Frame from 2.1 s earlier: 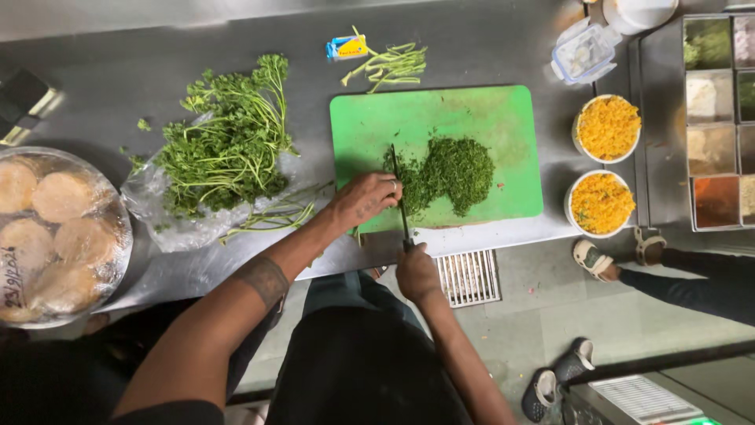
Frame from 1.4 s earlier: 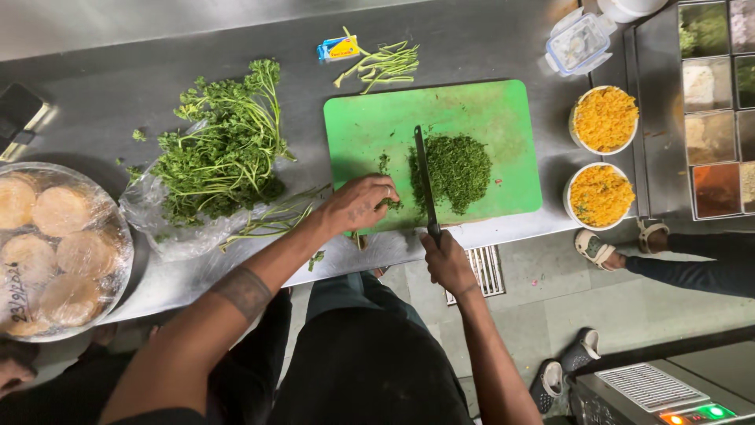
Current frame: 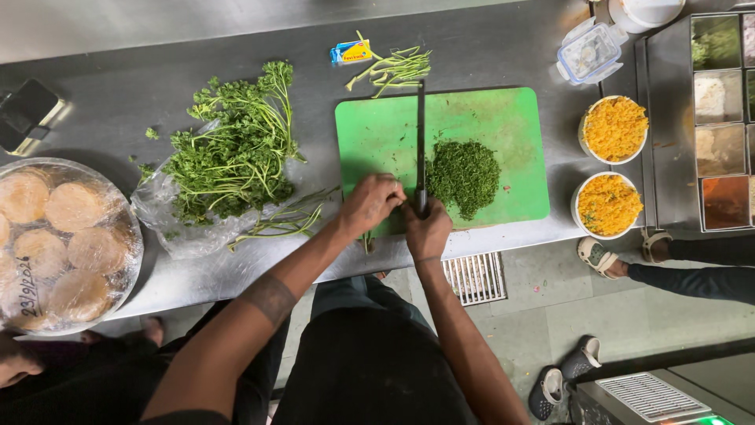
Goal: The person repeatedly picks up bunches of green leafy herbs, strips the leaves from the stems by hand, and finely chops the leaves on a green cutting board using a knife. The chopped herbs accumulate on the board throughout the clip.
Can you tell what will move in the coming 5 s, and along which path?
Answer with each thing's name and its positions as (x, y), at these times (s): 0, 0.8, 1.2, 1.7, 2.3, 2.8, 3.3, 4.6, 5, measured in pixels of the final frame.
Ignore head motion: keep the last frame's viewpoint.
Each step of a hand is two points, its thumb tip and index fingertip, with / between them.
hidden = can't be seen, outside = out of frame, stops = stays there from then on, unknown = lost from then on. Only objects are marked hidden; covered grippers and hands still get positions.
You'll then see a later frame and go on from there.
black-handled kitchen knife: (421, 165) (415, 178) (407, 217) (411, 223) (411, 218) (414, 214) (410, 210) (408, 214) (406, 215)
right hand: (405, 206)/(418, 207) (410, 224)/(419, 223) (418, 259)/(432, 257) (420, 263)/(440, 251) (420, 259)/(440, 245) (409, 258)/(431, 253) (409, 252)/(431, 244) (409, 261)/(433, 250) (407, 270)/(420, 250)

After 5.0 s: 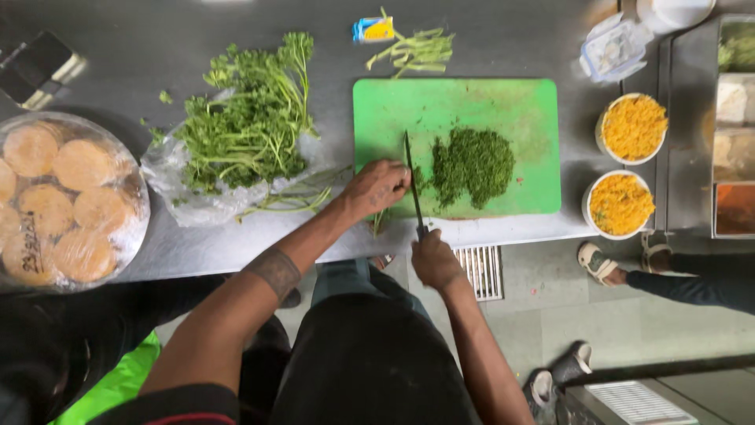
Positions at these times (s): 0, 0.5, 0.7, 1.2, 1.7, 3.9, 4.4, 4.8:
black-handled kitchen knife: (415, 197) (408, 193) (413, 202) (410, 201) (408, 200) hidden (429, 233) (465, 228)
pile of chopped herbs: (473, 166) (473, 166) (473, 166) (473, 166) (473, 166) (473, 166) (473, 166) (466, 186)
right hand: (413, 252)/(428, 233) (411, 243)/(431, 233) (409, 247)/(424, 238) (410, 256)/(418, 252) (404, 240)/(419, 240) (401, 253)/(410, 248) (443, 268)/(448, 260) (481, 261)/(484, 253)

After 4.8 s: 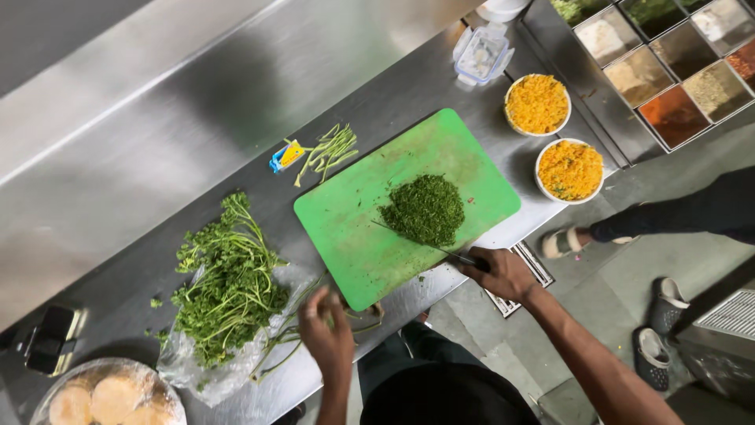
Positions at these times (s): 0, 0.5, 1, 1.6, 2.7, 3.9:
black-handled kitchen knife: (434, 248) (431, 270) (486, 234) (457, 187) (453, 132) (451, 157)
pile of chopped herbs: (425, 210) (418, 211) (418, 211) (418, 211) (404, 211) (428, 211)
left hand: (335, 295)/(326, 287) (388, 173)/(383, 171) (343, 144)/(340, 131) (263, 209)/(261, 188) (409, 240)/(339, 210) (412, 207)/(414, 198)
right hand: (461, 269)/(465, 259) (457, 298)/(463, 296) (489, 270)/(500, 275) (459, 198)/(465, 189) (422, 191)/(427, 189) (447, 219)/(460, 208)

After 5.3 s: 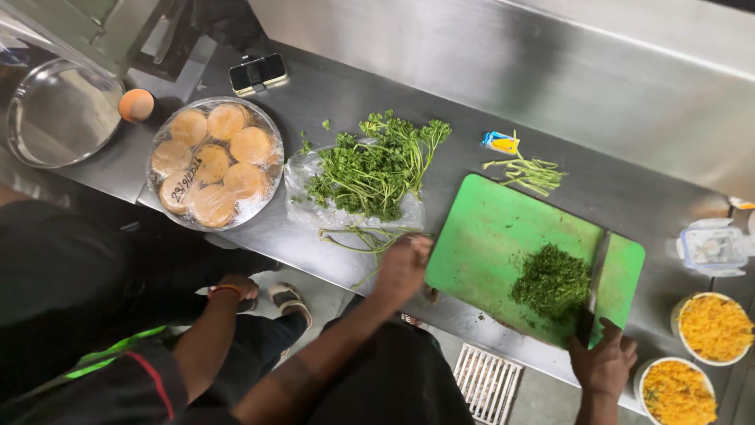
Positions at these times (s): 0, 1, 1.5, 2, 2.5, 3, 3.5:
leafy herb sprigs with long stems: (434, 144) (413, 150) (396, 181) (394, 192) (507, 187) (403, 206) (394, 233)
left hand: (425, 246)/(425, 237) (334, 201)/(348, 202) (389, 183)/(401, 189) (382, 195)/(395, 199) (363, 196)/(373, 199) (398, 214)/(403, 222) (389, 247)/(394, 254)
right hand: (572, 327)/(605, 315) (421, 172)/(425, 158) (400, 210)/(398, 202) (389, 217)/(390, 216) (469, 204)/(467, 206) (396, 229)/(402, 231) (390, 214)/(391, 218)

